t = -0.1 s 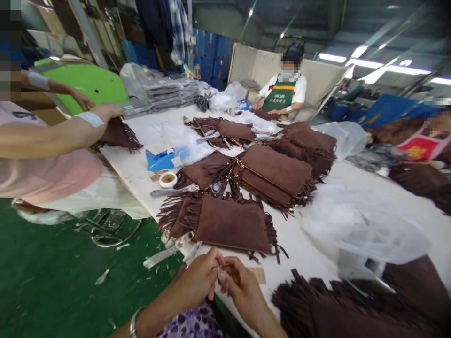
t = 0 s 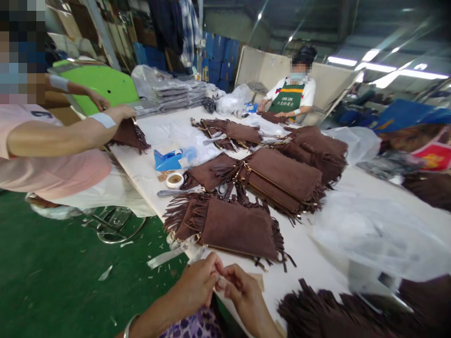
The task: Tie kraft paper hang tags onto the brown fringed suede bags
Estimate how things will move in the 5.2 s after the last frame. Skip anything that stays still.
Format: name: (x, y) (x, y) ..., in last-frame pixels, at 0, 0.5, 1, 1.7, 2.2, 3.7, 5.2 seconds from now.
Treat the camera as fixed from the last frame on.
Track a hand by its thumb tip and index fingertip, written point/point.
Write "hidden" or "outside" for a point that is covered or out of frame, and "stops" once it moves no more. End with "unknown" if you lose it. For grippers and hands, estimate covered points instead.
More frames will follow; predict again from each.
kraft paper hang tag with string: (256, 281) hidden hidden hidden hidden hidden (207, 250)
plastic-wrapped bag strap with metal clasp: (197, 254) (194, 256) (194, 255) (191, 254) (190, 252) stops
left hand: (217, 277)/(223, 275) (189, 245)/(193, 234) (191, 248)/(194, 244) (195, 232)/(198, 243) (195, 235)/(199, 241) (191, 230)/(196, 241) (184, 226)/(186, 222)
right hand: (222, 281)/(219, 282) (219, 252)/(218, 257) (209, 235)/(205, 240) (207, 236)/(203, 241) (208, 237)/(204, 241) (205, 235)/(201, 238) (199, 230)/(196, 234)

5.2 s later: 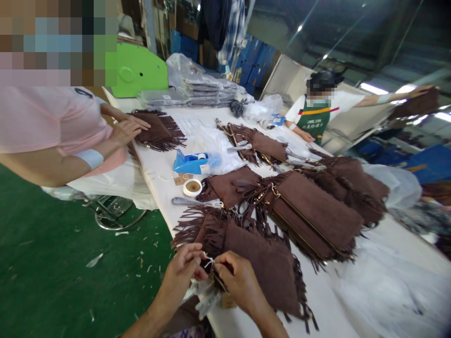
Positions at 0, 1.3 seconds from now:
kraft paper hang tag with string: (228, 300) (215, 297)
plastic-wrapped bag strap with metal clasp: (206, 297) (201, 309)
left hand: (202, 257)/(203, 249) (207, 298)/(212, 275)
right hand: (219, 265)/(215, 270) (227, 282)/(230, 287)

